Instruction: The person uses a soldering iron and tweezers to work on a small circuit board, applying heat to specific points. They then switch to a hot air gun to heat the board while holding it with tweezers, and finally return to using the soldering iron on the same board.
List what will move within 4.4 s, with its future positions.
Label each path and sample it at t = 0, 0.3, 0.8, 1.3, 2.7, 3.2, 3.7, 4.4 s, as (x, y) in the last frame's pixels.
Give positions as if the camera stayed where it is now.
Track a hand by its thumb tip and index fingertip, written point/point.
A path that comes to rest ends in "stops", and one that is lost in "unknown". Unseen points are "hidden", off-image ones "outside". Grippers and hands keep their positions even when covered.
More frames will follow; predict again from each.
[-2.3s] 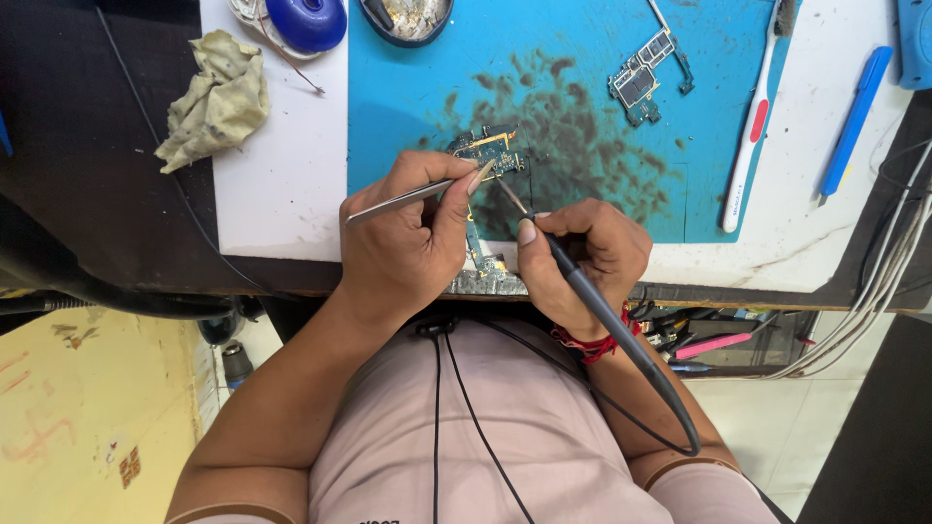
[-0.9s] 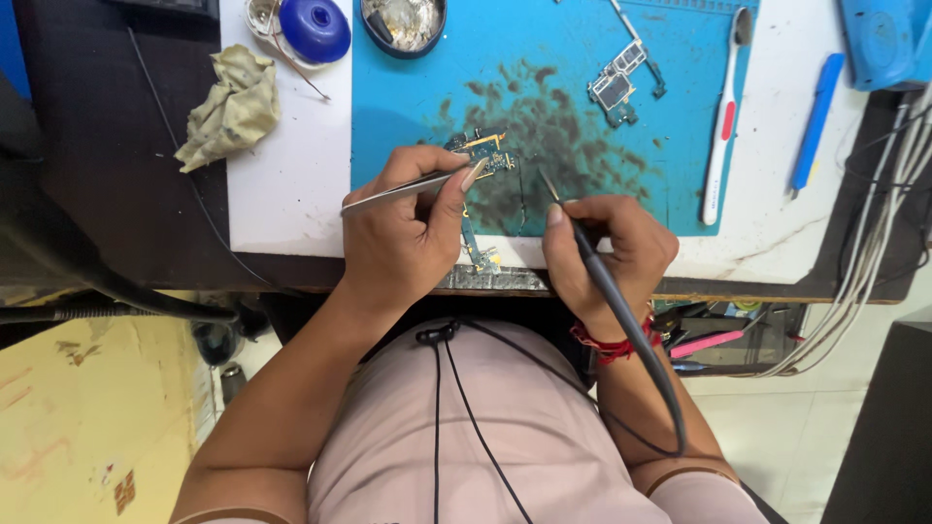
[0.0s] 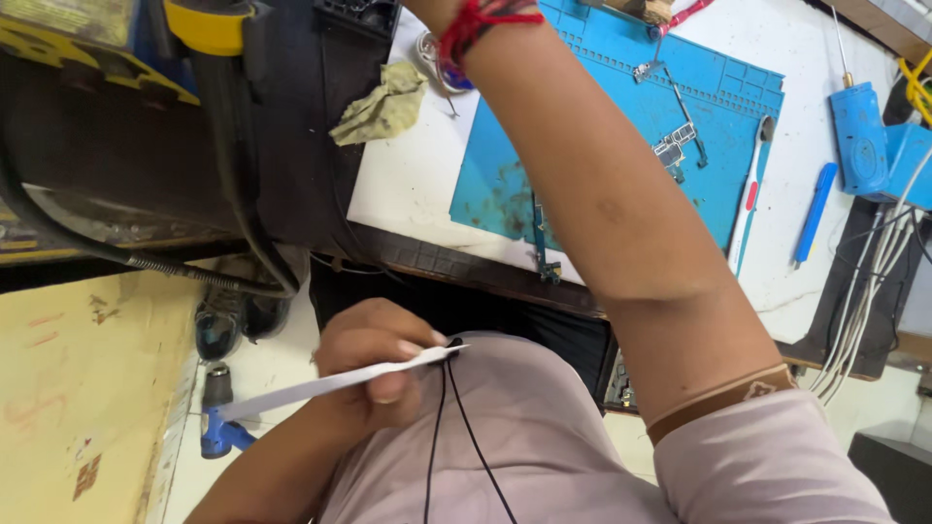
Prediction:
metal tweezers: (342, 380) (431, 347) (556, 276) (687, 272) (621, 224) (592, 239) (607, 220) (654, 203)
black and yellow hot air gun: (223, 95) (223, 95) (223, 95) (212, 90) (525, 178) (535, 121) (580, 51) (564, 33)
green L-shaped circuit board with gold trim: hidden hidden (558, 180) (558, 180) (563, 179) (553, 178) (568, 159) (566, 165)
left hand: (403, 378)/(403, 341) (495, 345)/(483, 325) (530, 322)/(521, 308) (232, 169)/(242, 176) (432, 202)/(398, 164) (542, 96)/(507, 118) outside/(566, 51) (571, 7)/(562, 52)

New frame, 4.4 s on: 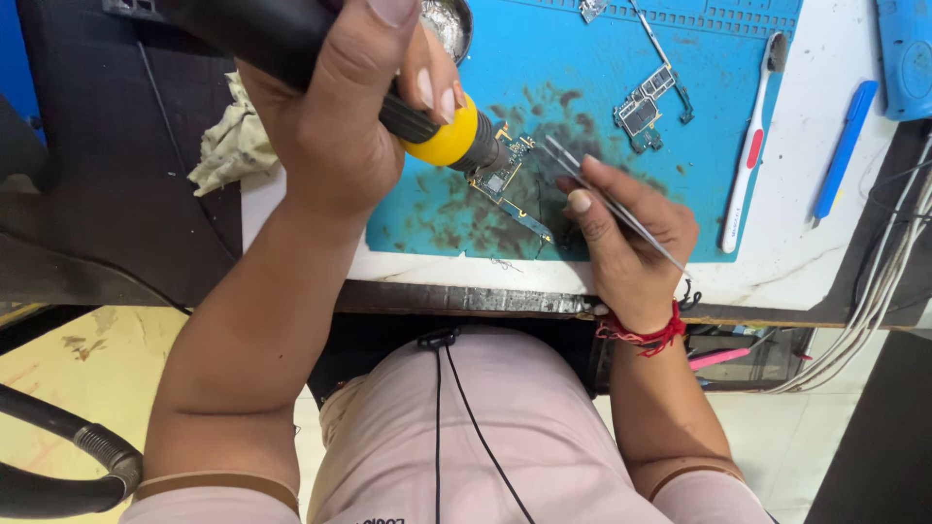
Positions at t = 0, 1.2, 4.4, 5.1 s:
black and yellow hot air gun: (342, 76) (363, 75) (329, 68) (348, 83)
left hand: (393, 3)/(411, 63) (398, 5)/(412, 66) outside/(408, 67) (384, 4)/(409, 84)
right hand: (575, 193)/(588, 158) (557, 201)/(568, 184) unknown

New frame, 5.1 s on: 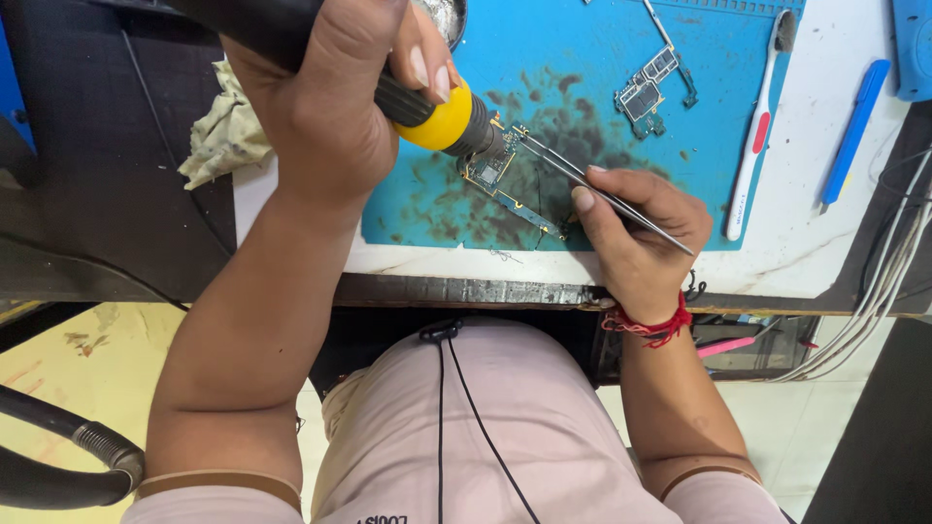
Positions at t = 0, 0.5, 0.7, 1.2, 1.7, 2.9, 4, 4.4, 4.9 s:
metal tweezers: (604, 196) (602, 206) (603, 207) (601, 206) (599, 207) (600, 204) (622, 192) stops
black and yellow hot air gun: (342, 63) (347, 69) (352, 71) (351, 73) (350, 74) (352, 73) (214, 316) (70, 249) outside
left hand: outside/(406, 67) outside/(411, 73) outside/(417, 76) outside/(417, 84) outside/(415, 85) outside/(411, 82) (49, 362)/(190, 286) outside outside/(51, 217)
right hand: (581, 191)/(594, 170) (564, 183)/(577, 166) (566, 184)/(577, 165) (563, 184)/(574, 167) (562, 185)/(571, 170) (563, 183)/(572, 169) (593, 159)/(610, 146) (596, 172)/(612, 158) (604, 168)/(618, 151)

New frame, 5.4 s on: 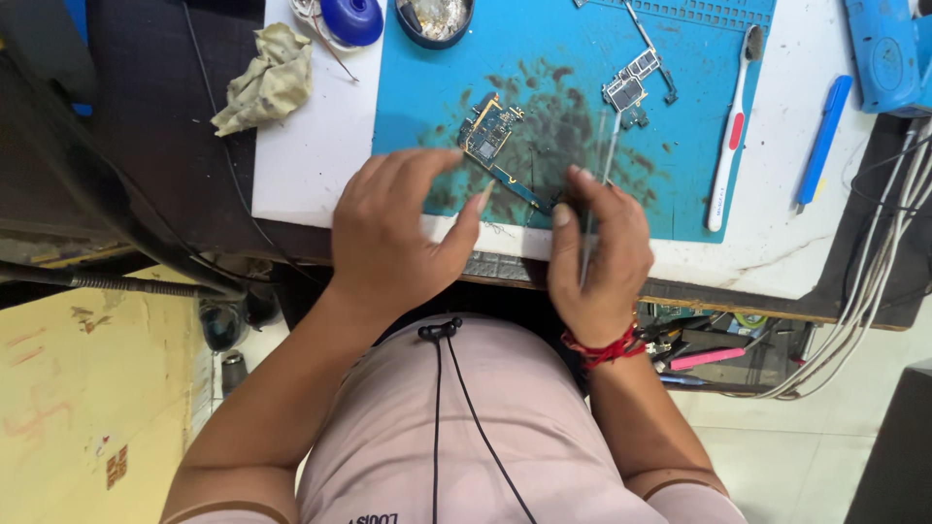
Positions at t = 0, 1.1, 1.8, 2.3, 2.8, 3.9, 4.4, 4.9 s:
metal tweezers: (599, 199) (614, 190) (600, 192) (588, 191) (584, 192) (607, 174) (561, 252) (222, 447)
green L-shaped circuit board with gold trim: (492, 131) (502, 122) (496, 123) (495, 125) (494, 126) (508, 118) (509, 124) hidden
left hand: (472, 200)/(448, 156) (498, 188)/(478, 127) (499, 188)/(484, 150) (499, 190)/(486, 162) (500, 189)/(484, 162) (494, 178)/(477, 117) (492, 227)/(521, 180) (297, 381)/(248, 385)
right hand: (568, 207)/(582, 176) (595, 181)/(608, 160) (580, 182)/(586, 163) (565, 181)/(570, 163) (560, 180)/(566, 164) (592, 178)/(606, 148) (517, 235)/(525, 209) unknown

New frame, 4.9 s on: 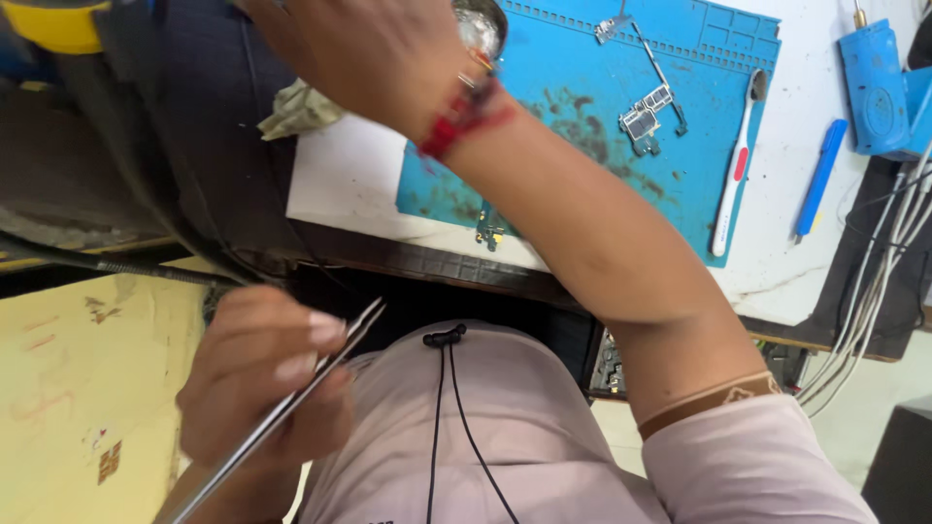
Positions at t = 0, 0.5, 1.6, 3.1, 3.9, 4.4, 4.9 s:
dark-handled soldering iron: hidden (385, 32) (604, 137) (611, 245) stops
metal tweezers: (277, 416) (262, 446) (428, 133) (451, 133) stops
left hand: (340, 363)/(302, 362) (278, 424)/(204, 419) (477, 142)/(465, 128) (497, 143)/(482, 134) stops

